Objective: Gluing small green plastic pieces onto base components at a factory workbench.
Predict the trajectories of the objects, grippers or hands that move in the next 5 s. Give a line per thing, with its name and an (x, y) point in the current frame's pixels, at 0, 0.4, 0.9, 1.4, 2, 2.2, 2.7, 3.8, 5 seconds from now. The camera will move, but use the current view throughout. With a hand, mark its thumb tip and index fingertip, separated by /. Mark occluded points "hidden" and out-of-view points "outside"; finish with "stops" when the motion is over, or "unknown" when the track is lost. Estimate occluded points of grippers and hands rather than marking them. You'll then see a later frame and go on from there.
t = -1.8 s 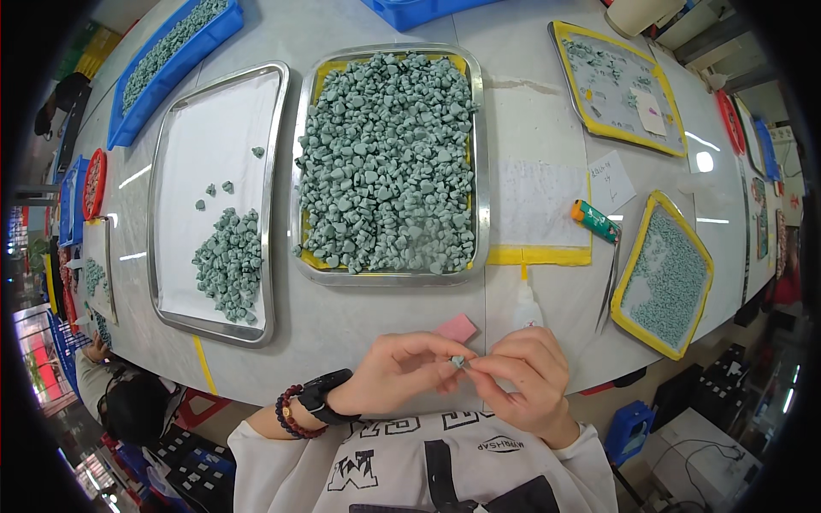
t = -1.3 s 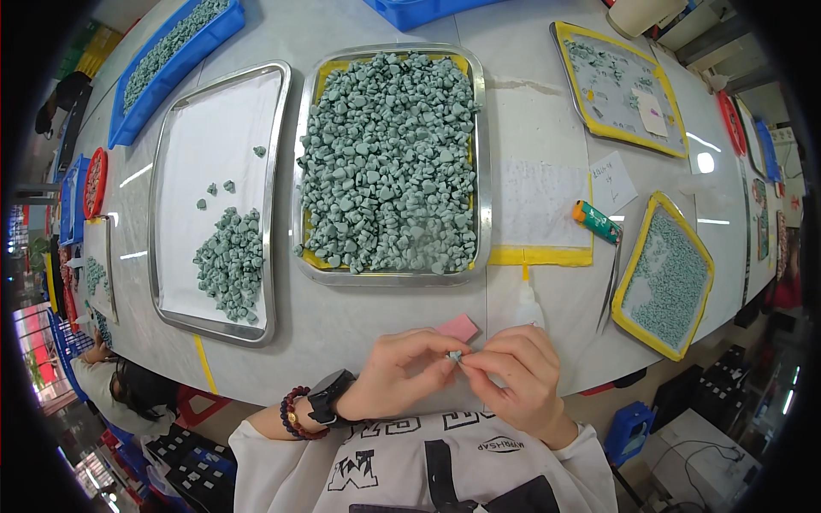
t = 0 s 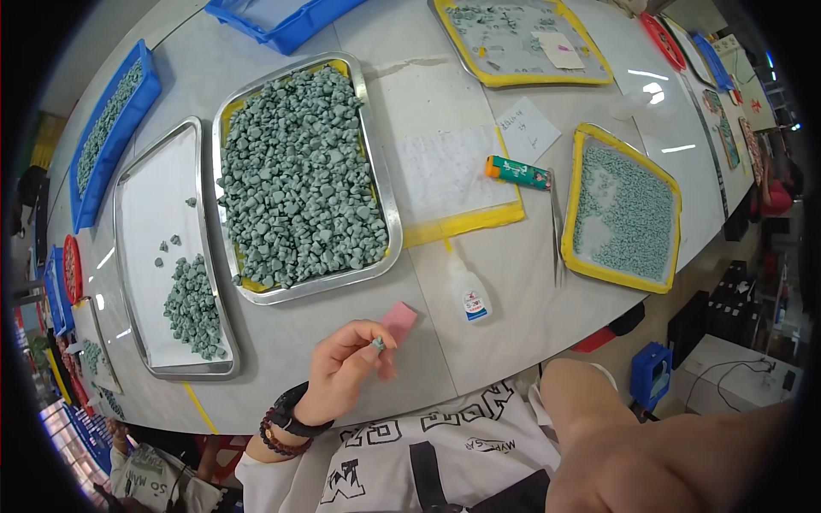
white glue bottle with yellow nozzle: (470, 291) (470, 291) (470, 291) (480, 328) (487, 378) (476, 374) (465, 371) (465, 369) (463, 290)
small green plastic base component: (378, 344) (305, 351) hidden hidden hidden hidden hidden hidden hidden
left hand: (372, 348)/(386, 344) (302, 352)/(314, 341) (268, 297)/(262, 270) (241, 302)/(234, 293) (386, 345)/(392, 318) (388, 347)/(392, 320) (391, 351)/(393, 323) (390, 351)/(391, 323) (387, 354)/(388, 330)
right hand: (508, 441)/(523, 384) (505, 420)/(525, 352) (477, 353)/(496, 252) (458, 368)/(474, 311) (473, 412)/(442, 347) (454, 409)/(426, 344) (441, 400)/(420, 344) (440, 390)/(422, 343) (602, 227)/(607, 223)

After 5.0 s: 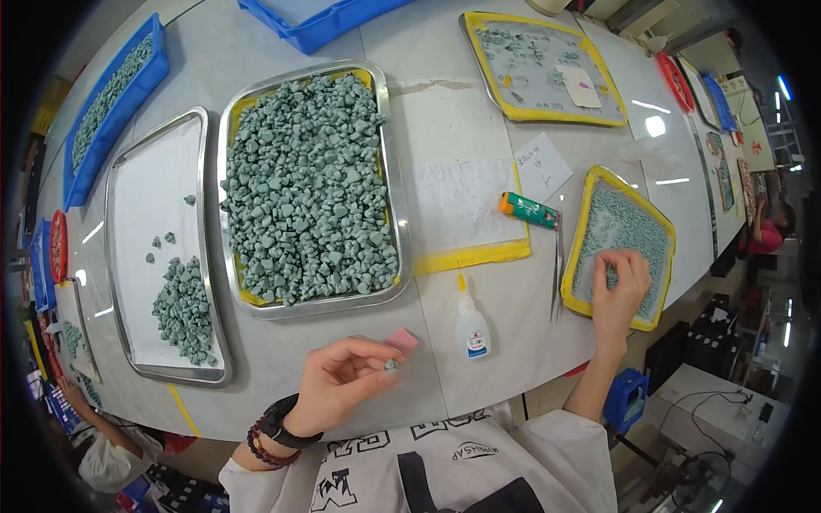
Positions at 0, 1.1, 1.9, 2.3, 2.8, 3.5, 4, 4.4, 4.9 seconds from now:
small green plastic base component: (390, 366) (403, 373) (405, 384) (407, 385) (408, 387) (407, 396) (414, 404) (419, 410) (414, 400)
left hand: (387, 377)/(389, 353) (397, 385)/(406, 359) (394, 391)/(411, 372) (395, 387)/(414, 370) (392, 385)/(413, 373) (397, 396)/(419, 386) (407, 394)/(423, 380) (412, 415)/(430, 364) (414, 423)/(430, 360)
right hand: (602, 266)/(607, 263) (423, 376)/(415, 371) (427, 387)/(419, 387) (424, 389)/(417, 388) (423, 387)/(424, 390) (429, 394)/(413, 391) (432, 386)/(409, 377) (429, 398)/(404, 393) (427, 403)/(409, 397)

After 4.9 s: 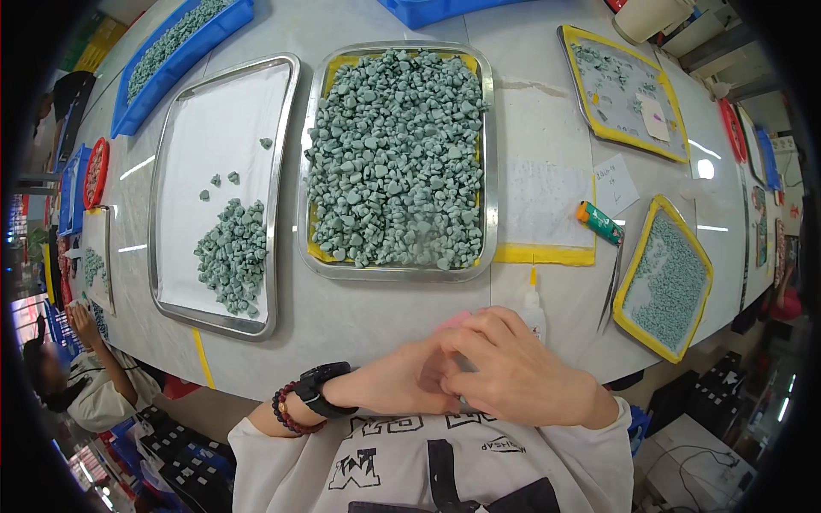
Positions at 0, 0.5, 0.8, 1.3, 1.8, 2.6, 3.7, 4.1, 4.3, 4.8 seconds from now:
small green plastic base component: (464, 383) (463, 371) (459, 358) (460, 360) (460, 367) (458, 359) (457, 359) hidden hidden hidden
left hand: (454, 408)/(481, 348) (454, 383)/(475, 323) (447, 370)/(466, 347) (446, 368)/(464, 350) (448, 374)/(460, 359) (453, 370)/(460, 348) (446, 367)/(462, 352) (454, 394)/(473, 383) (473, 418)/(490, 409) (386, 354)/(394, 343)
right hand: (473, 389)/(460, 380) (480, 374)/(476, 367) (470, 370)/(474, 362) (469, 364)/(472, 357) (471, 370)/(475, 363) (483, 367)/(473, 364) (476, 364)/(477, 356) (488, 392)/(492, 390) (499, 414)/(507, 415) (509, 397)/(526, 365)

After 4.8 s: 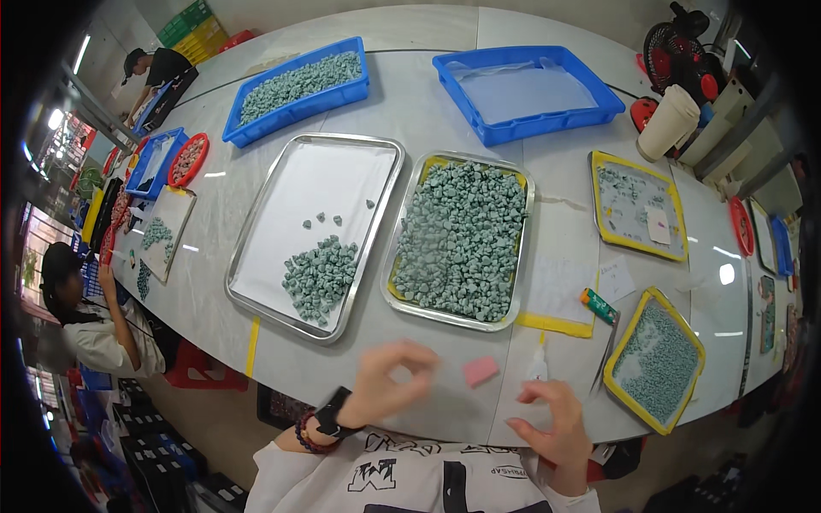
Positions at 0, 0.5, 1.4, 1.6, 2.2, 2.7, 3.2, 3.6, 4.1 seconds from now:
white glue bottle with yellow nozzle: (538, 368) (544, 397) (556, 402) (550, 397) (542, 395) (546, 397) (540, 393) (540, 360) (540, 360)
left hand: (424, 371)/(433, 361) (408, 231)/(412, 222) (475, 371)/(489, 360) (475, 378)/(490, 359) unknown
right hand: (511, 423)/(528, 394) (520, 413)/(540, 367) (553, 416)/(527, 383) (530, 409)/(516, 376) (522, 400)/(507, 377) (523, 402)/(510, 379) (516, 382)/(524, 361) (621, 367)/(627, 357) (636, 362)/(639, 359)

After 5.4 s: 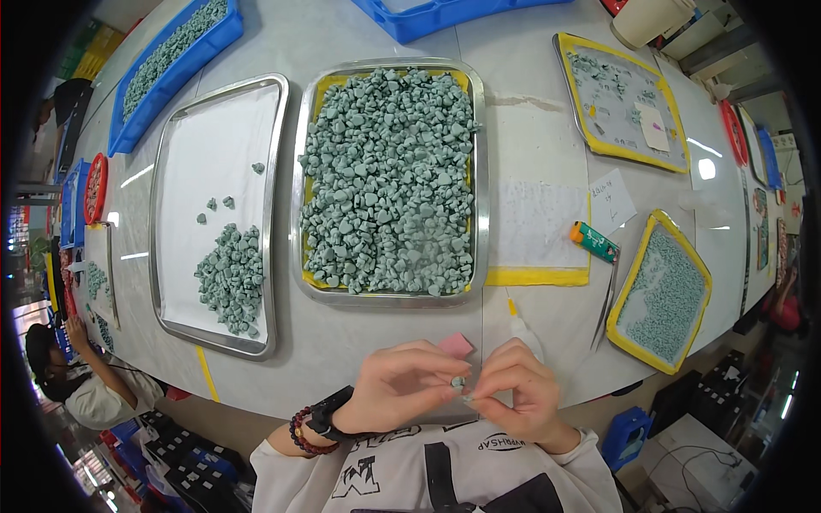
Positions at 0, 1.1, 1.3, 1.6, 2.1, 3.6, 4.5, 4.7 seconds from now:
white glue bottle with yellow nozzle: (525, 335) (525, 335) (525, 335) (525, 335) (562, 389) (549, 409) (535, 405) (533, 403)
left hand: (449, 394)/(463, 368) (443, 385)/(455, 375) (440, 379)/(454, 368) (442, 390)/(457, 368) (239, 274)/(234, 257) (444, 367)/(459, 345) (449, 374)/(462, 348) (448, 375)/(461, 349)
right hand: (470, 399)/(477, 391) (472, 382)/(474, 379) (468, 381)/(472, 374) (523, 378)/(546, 339) (518, 424)/(543, 368) (526, 436)/(496, 376) (490, 408)/(483, 375) (489, 407)/(482, 373)

